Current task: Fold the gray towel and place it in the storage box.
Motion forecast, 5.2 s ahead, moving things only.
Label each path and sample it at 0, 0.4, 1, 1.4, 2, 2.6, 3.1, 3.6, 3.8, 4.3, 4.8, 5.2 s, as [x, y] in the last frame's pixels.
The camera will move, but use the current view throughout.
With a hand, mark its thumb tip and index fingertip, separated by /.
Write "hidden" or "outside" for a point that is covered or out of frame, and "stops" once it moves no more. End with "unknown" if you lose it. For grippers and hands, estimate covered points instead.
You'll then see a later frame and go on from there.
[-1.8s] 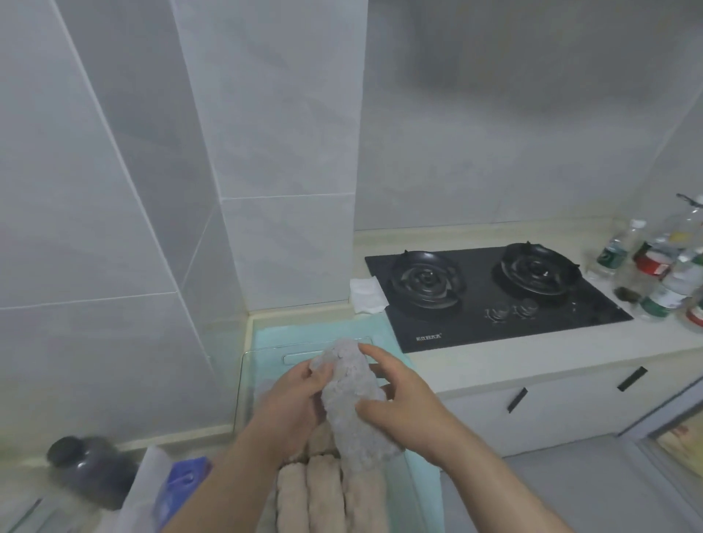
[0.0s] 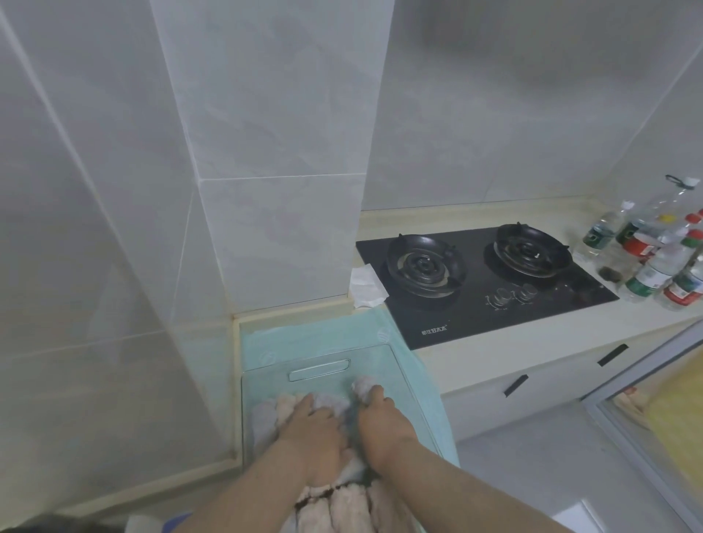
gray textured towel: hidden [362, 395] [368, 419] [367, 422] [368, 426] [359, 421] [375, 425] [375, 425] [375, 425] [375, 425] hidden hidden
left hand: [350, 445]/[344, 437] [348, 448]/[353, 408] [361, 467]/[355, 417] [362, 443]/[347, 421] [343, 429]/[335, 391] [343, 453]/[332, 406] [334, 405]/[319, 384] [275, 339]/[297, 352] [257, 366]/[306, 370] unknown

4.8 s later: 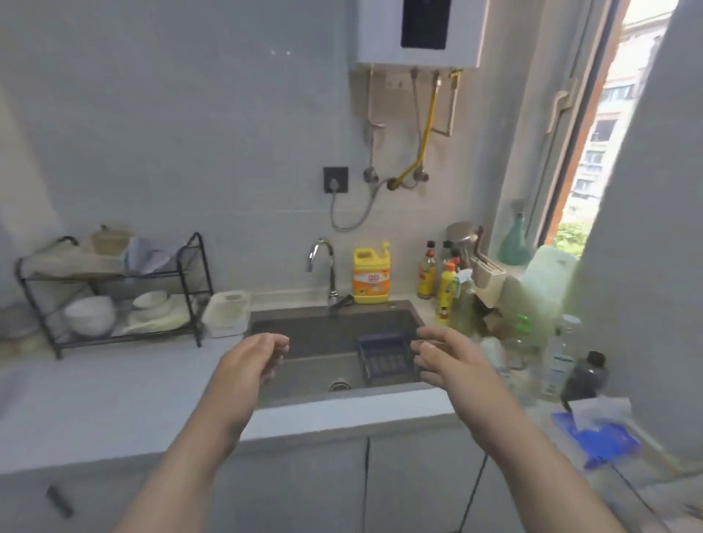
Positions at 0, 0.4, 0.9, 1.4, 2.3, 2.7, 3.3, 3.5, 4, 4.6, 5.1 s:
gray textured towel: hidden outside outside outside outside outside outside outside outside outside [28, 436]
left hand: [265, 338]/[291, 343] outside outside outside outside outside outside outside outside outside outside
right hand: [421, 345]/[414, 332] [140, 370]/[132, 354] [39, 352]/[32, 341] outside outside outside/[3, 380] outside outside outside [53, 326]/[39, 336] [56, 464]/[49, 462]

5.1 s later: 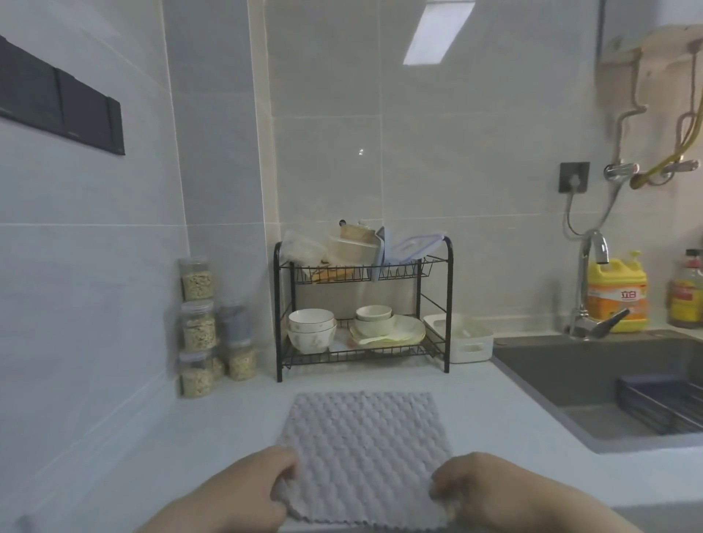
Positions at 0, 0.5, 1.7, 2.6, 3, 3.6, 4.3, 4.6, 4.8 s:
gray textured towel: [365, 456] [362, 452] [365, 439] [370, 476] [368, 477] [372, 470] [401, 456] [369, 471] [357, 475]
left hand: [278, 492]/[289, 487] [328, 487]/[319, 430] [301, 380]/[303, 381] [279, 505]/[279, 514] [289, 488]/[293, 490] [335, 476]/[322, 430] [429, 520]/[406, 437] [316, 453]/[318, 433] [313, 460]/[311, 464]
right hand: [447, 506]/[430, 501] [406, 457]/[408, 417] [425, 369]/[426, 373] [476, 501]/[481, 503] [460, 482]/[456, 486] [423, 438]/[444, 443] [443, 408]/[435, 373] [409, 397]/[400, 364] [363, 414]/[359, 382]

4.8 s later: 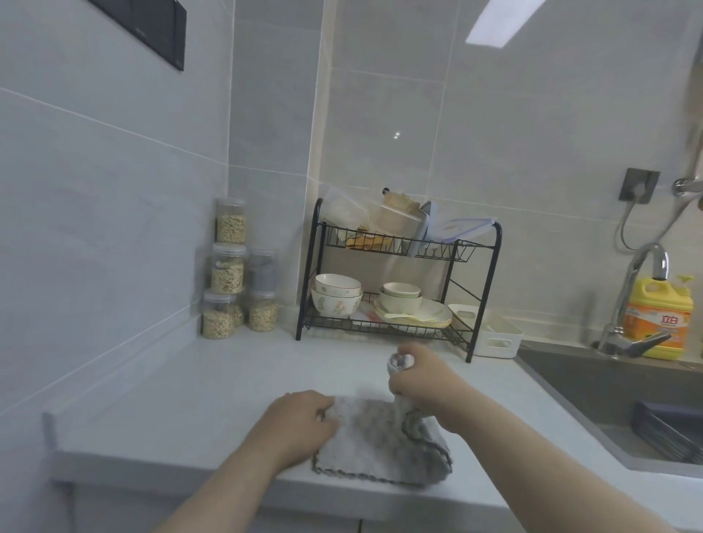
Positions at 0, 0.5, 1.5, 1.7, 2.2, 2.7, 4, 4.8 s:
gray textured towel: [379, 440] [360, 446] [364, 433] [365, 433] [366, 439] [390, 393] [400, 388] [395, 403]
left hand: [335, 416]/[329, 421] [313, 413]/[316, 429] [322, 402]/[314, 404] [339, 394]/[334, 383] [374, 403]/[360, 361] [379, 374]/[377, 369] [366, 400]/[378, 377] [366, 418]/[378, 382]
right hand: [395, 380]/[391, 349] [337, 388]/[340, 367] [399, 407]/[390, 386] [398, 407]/[390, 386] [390, 423]/[403, 430] [408, 390]/[410, 391] [436, 417]/[420, 386] [421, 416]/[425, 377]

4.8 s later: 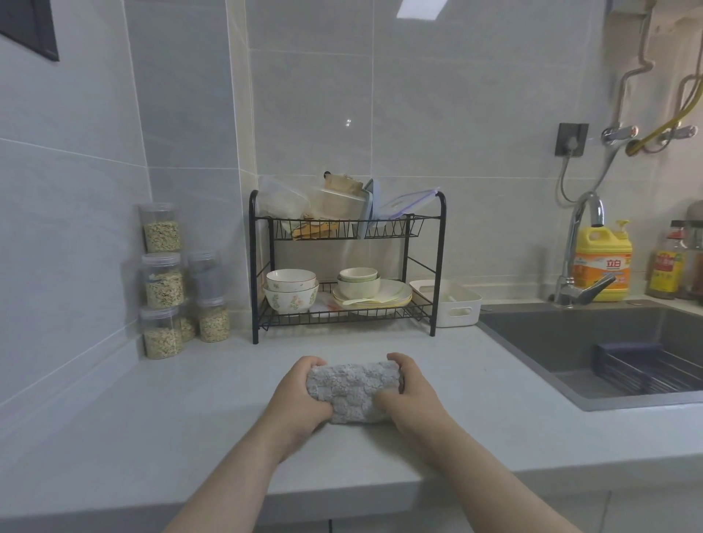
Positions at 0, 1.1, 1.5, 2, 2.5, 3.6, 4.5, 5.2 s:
gray textured towel: [354, 391] [351, 380] [357, 377] [378, 273] [699, 73] hidden hidden hidden
left hand: [326, 413]/[333, 373] [322, 388]/[329, 375] [337, 397]/[334, 375] [359, 290]/[359, 283] [690, 92]/[676, 130] outside unknown
right hand: [380, 400]/[383, 359] [384, 367]/[389, 369] [383, 390]/[381, 364] [407, 288]/[405, 281] outside unknown

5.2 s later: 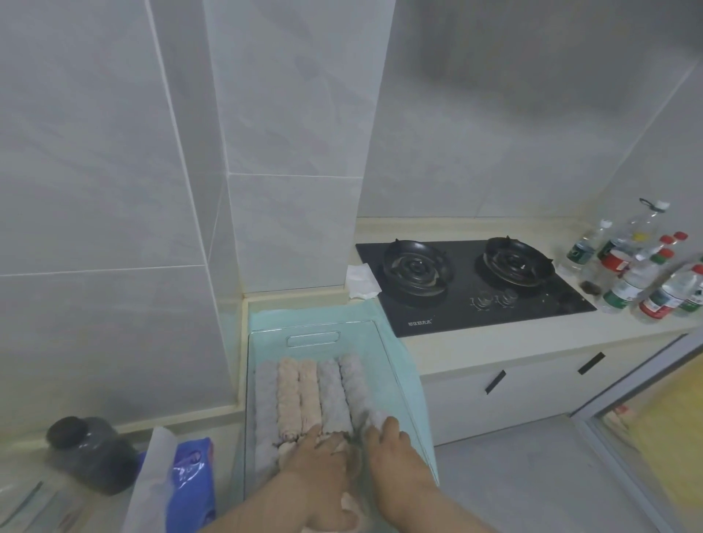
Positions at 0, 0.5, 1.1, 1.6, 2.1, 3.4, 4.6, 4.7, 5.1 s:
gray textured towel: [375, 424] [378, 499] [379, 497] [375, 495] [369, 443] [376, 463] stops
left hand: [354, 509]/[353, 464] [338, 498]/[350, 436] [332, 514]/[318, 433] [339, 512]/[304, 433] [340, 498]/[292, 433] [315, 446]/[306, 423] [307, 388]/[269, 380] [310, 387]/[274, 377] [314, 392]/[264, 375]
right hand: [387, 474]/[375, 431] [361, 459]/[359, 446] [346, 456]/[368, 450] [357, 462]/[377, 444] [345, 471]/[387, 433] [348, 437]/[348, 423] [330, 379]/[338, 376] [335, 384]/[341, 375] [335, 398]/[355, 372]

